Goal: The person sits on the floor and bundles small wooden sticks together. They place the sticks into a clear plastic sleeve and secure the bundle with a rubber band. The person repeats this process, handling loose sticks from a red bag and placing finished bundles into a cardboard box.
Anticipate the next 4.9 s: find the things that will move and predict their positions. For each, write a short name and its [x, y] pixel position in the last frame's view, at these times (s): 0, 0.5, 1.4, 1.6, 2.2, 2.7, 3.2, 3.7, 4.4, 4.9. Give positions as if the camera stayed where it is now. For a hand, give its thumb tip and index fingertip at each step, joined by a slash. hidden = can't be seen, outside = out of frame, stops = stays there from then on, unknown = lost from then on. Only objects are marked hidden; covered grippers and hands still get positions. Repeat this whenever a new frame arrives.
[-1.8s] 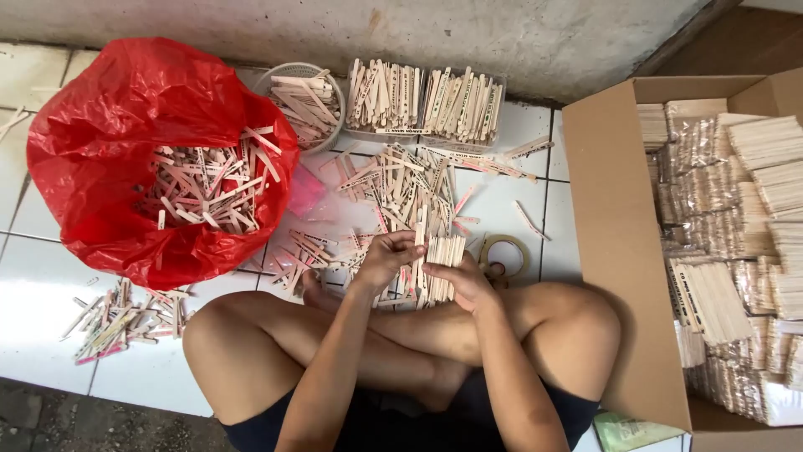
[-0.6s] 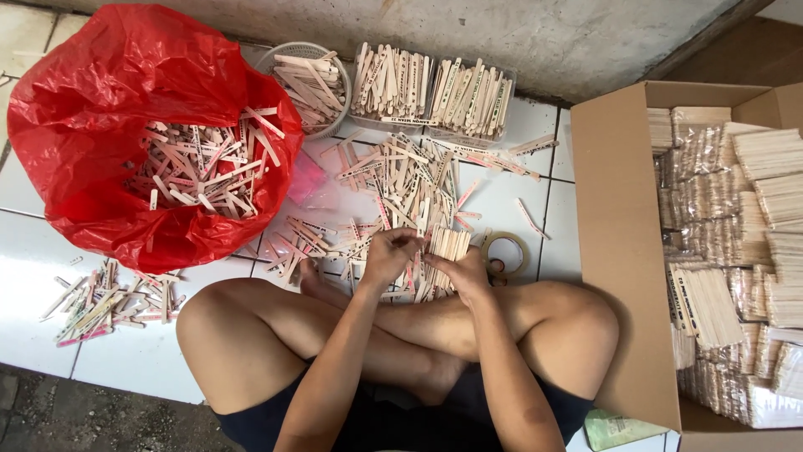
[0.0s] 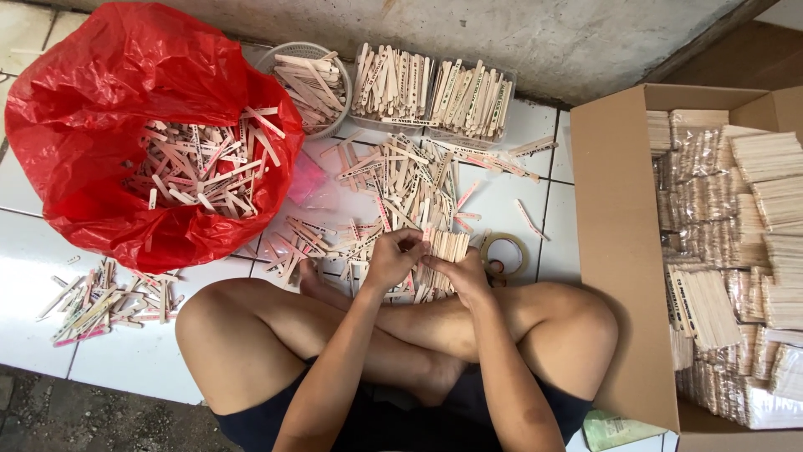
bundle of wooden sticks: [445, 257] [442, 259] [433, 275] [429, 276] [425, 276] [427, 273] [450, 253] [458, 250] [453, 261] [446, 254]
clear plastic sleeve: hidden hidden hidden hidden hidden [332, 216] [393, 209] [414, 240] [418, 246] [408, 250]
left hand: [427, 247]/[428, 240] [430, 256]/[430, 247] [440, 263]/[443, 242] [435, 260]/[443, 246] [304, 234]/[300, 229] [317, 229]/[315, 227] [388, 210]/[378, 182] [399, 230]/[400, 225] [407, 258]/[408, 263] [409, 233]/[414, 244]
right hand: [414, 261]/[427, 243] [418, 264]/[431, 252] [408, 292]/[418, 273] [405, 297]/[412, 276] [413, 292]/[418, 276] [411, 288]/[419, 272] [417, 260]/[428, 230] [435, 258]/[441, 235] [441, 262]/[437, 248] [419, 261]/[431, 241]

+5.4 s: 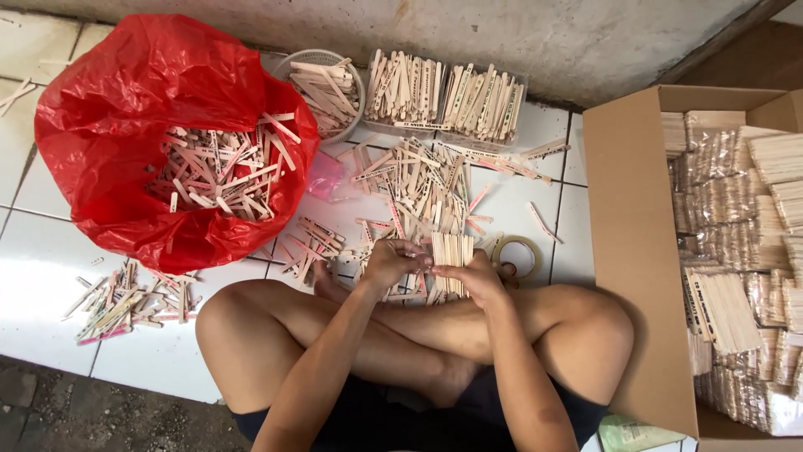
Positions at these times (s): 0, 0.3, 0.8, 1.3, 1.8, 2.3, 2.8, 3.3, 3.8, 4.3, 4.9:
bundle of wooden sticks: [452, 262] [450, 264] [437, 264] [437, 261] [442, 259] [429, 268] [433, 264] stops
clear plastic sleeve: [420, 255] [415, 252] [401, 233] [402, 232] [432, 232] [430, 228] [434, 226] [436, 228] [434, 228] [426, 237] [430, 231]
left hand: [432, 259]/[424, 252] [431, 262]/[425, 248] [410, 222]/[404, 224] [419, 225]/[416, 222] [417, 226]/[424, 224] [419, 227]/[429, 221] [418, 225]/[424, 210] [431, 234]/[430, 228] [430, 239]/[430, 230] [434, 235]/[436, 227] [444, 247]/[440, 230]
right hand: [410, 273]/[438, 252] [421, 271]/[445, 257] [416, 277]/[423, 261] [415, 272]/[426, 256] [402, 262]/[439, 248] [402, 283]/[412, 254] [395, 270]/[419, 249] [411, 263]/[423, 244] [407, 268]/[419, 245] [408, 280]/[414, 256] [411, 269]/[422, 243]

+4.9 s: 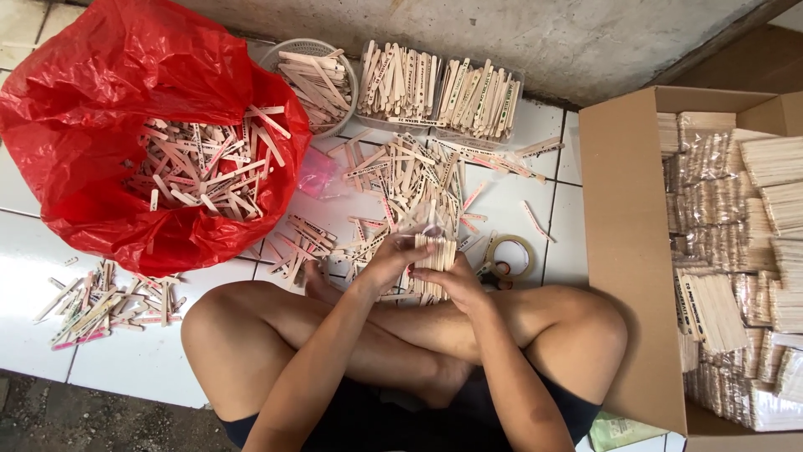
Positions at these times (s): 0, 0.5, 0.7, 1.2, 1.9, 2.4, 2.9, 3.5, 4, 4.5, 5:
bundle of wooden sticks: [432, 266] [425, 271] [427, 270] [441, 274] [428, 266] [406, 222] [283, 179] [288, 169] [297, 164] stops
clear plastic sleeve: [427, 231] [423, 241] [425, 249] [440, 268] [429, 268] [410, 227] [296, 181] [296, 172] [304, 167] stops
left hand: [442, 248]/[436, 230] [437, 244]/[434, 223] [437, 253]/[435, 234] [451, 274]/[447, 265] [436, 251]/[434, 251] [407, 232]/[402, 232] [286, 171]/[283, 173] [293, 171]/[287, 171] [301, 169]/[296, 170] [306, 169]/[301, 170] [308, 175]/[302, 175]
right hand: [407, 270]/[418, 242] [390, 286]/[411, 254] [395, 284]/[411, 247] [423, 302]/[432, 270] [444, 299]/[451, 249] [423, 263]/[438, 203] [356, 123]/[352, 111] [336, 98]/[332, 91] [343, 82]/[341, 75] [308, 81]/[312, 79] [329, 97]/[329, 101]

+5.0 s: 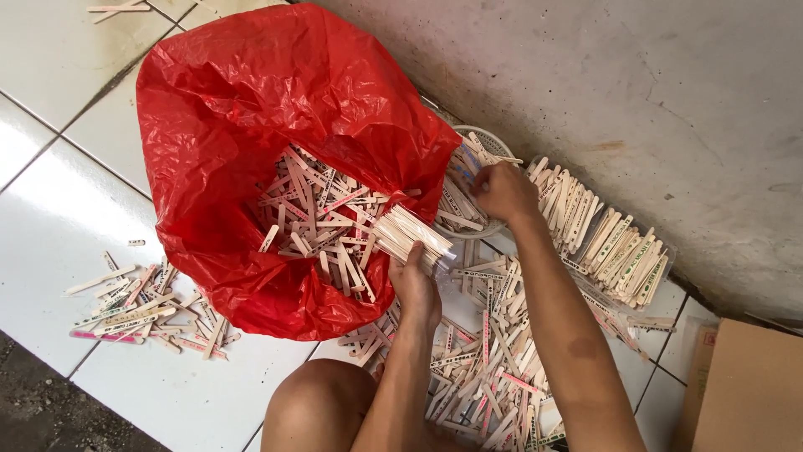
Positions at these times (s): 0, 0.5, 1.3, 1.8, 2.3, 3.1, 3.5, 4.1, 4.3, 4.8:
bundle of wooden sticks: [413, 239] [413, 238] [416, 243] [444, 322] [452, 346] [481, 363] [506, 396] [508, 384] [496, 369] [486, 361]
clear plastic sleeve: [417, 242] [417, 242] [420, 247] [447, 325] [456, 352] [483, 369] [506, 401] [512, 389] [499, 376] [490, 366]
wooden stick with blue print: hidden hidden [509, 235] [531, 376] [550, 406] [508, 390] [521, 402] hidden hidden hidden
pale wooden stick: hidden [470, 174] [509, 233] [533, 373] [552, 405] outside outside outside outside [546, 436]
left hand: [415, 256]/[404, 247] [420, 255]/[406, 246] [427, 259]/[413, 249] [471, 325]/[452, 320] [477, 360]/[458, 348] [492, 380]/[486, 377] [524, 430]/[518, 406] [514, 384]/[512, 384] [497, 375]/[499, 371] [491, 363]/[493, 364]
right hand: [475, 193]/[469, 194] [475, 181]/[477, 172] [490, 244]/[499, 240] [505, 378]/[508, 371] [525, 405]/[527, 397] [537, 449]/[547, 448] outside outside/[545, 448] outside/[542, 445] [547, 451]/[545, 422]

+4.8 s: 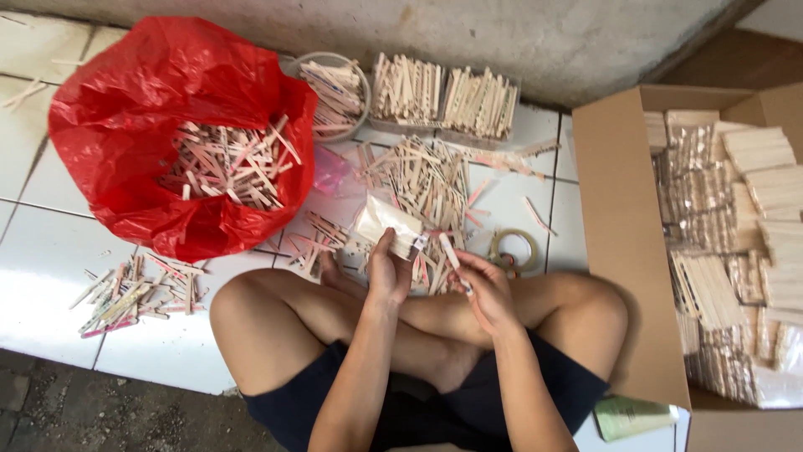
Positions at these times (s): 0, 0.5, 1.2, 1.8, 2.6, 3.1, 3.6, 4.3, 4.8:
bundle of wooden sticks: [388, 227] [374, 233] [395, 245] [410, 230] [411, 236] [410, 243] [379, 239] [372, 242] [372, 246]
clear plastic sleeve: [393, 230] [380, 236] [397, 249] [413, 234] [414, 240] [414, 248] [381, 242] [374, 245] [375, 249]
pale wooden stick: [454, 261] [413, 157] hidden hidden hidden hidden hidden hidden hidden
thin wooden stick: hidden hidden hidden [478, 313] [445, 287] [427, 290] hidden hidden hidden
pink wooden stick: hidden hidden hidden hidden hidden hidden [435, 236] [423, 285] [420, 278]
left hand: [392, 227]/[395, 228] [380, 224]/[384, 223] [403, 238]/[408, 244] [411, 233]/[418, 236] [409, 235]/[415, 229] [408, 244]/[415, 241] [379, 247]/[378, 238] [379, 235]/[375, 238] [382, 234]/[376, 237]
right hand: [456, 270]/[452, 252] [421, 171]/[425, 163] [448, 151]/[448, 148] [483, 330]/[487, 314] [462, 306]/[459, 296] [435, 305]/[435, 298] [440, 240]/[442, 233] [441, 314]/[436, 305] [436, 300]/[428, 290]

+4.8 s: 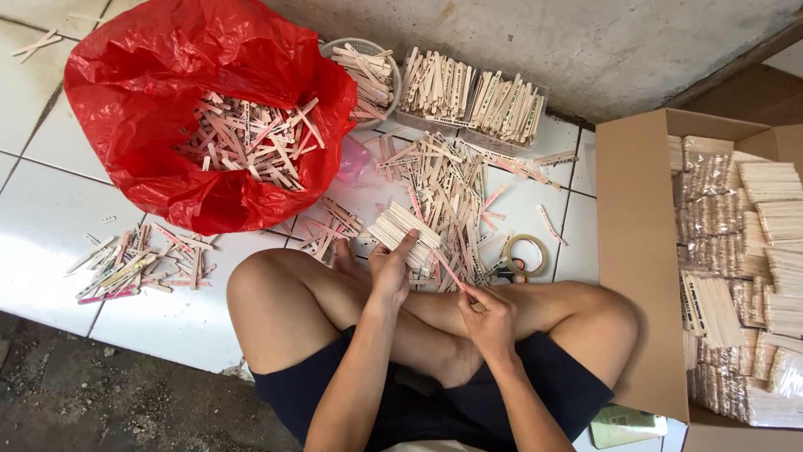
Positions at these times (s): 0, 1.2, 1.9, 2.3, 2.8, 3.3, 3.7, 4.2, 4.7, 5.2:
clear plastic sleeve: [406, 237] [405, 236] [407, 235] [405, 236] [417, 240] [422, 245] [406, 239] [406, 235] [407, 237] [421, 243]
thin wooden stick: hidden [463, 242] [443, 253] [439, 250] hidden hidden hidden hidden hidden hidden
pale wooden stick: hidden hidden hidden hidden hidden hidden hidden [471, 239] [442, 259] [447, 262]
left hand: [416, 223]/[407, 226] [417, 226]/[406, 228] [419, 222]/[409, 225] [419, 222]/[405, 224] [432, 230]/[420, 227] [434, 233]/[425, 233] [421, 229]/[407, 229] [420, 222]/[405, 224] [419, 224]/[405, 227] [443, 234]/[427, 233]
right hand: [463, 293]/[457, 283] [456, 249]/[461, 247] [453, 264]/[445, 251] [447, 263]/[441, 255] [441, 260]/[444, 252] [439, 263]/[444, 257] [450, 230]/[453, 230] [469, 259]/[472, 251] [452, 277]/[443, 262] [444, 266]/[445, 255]

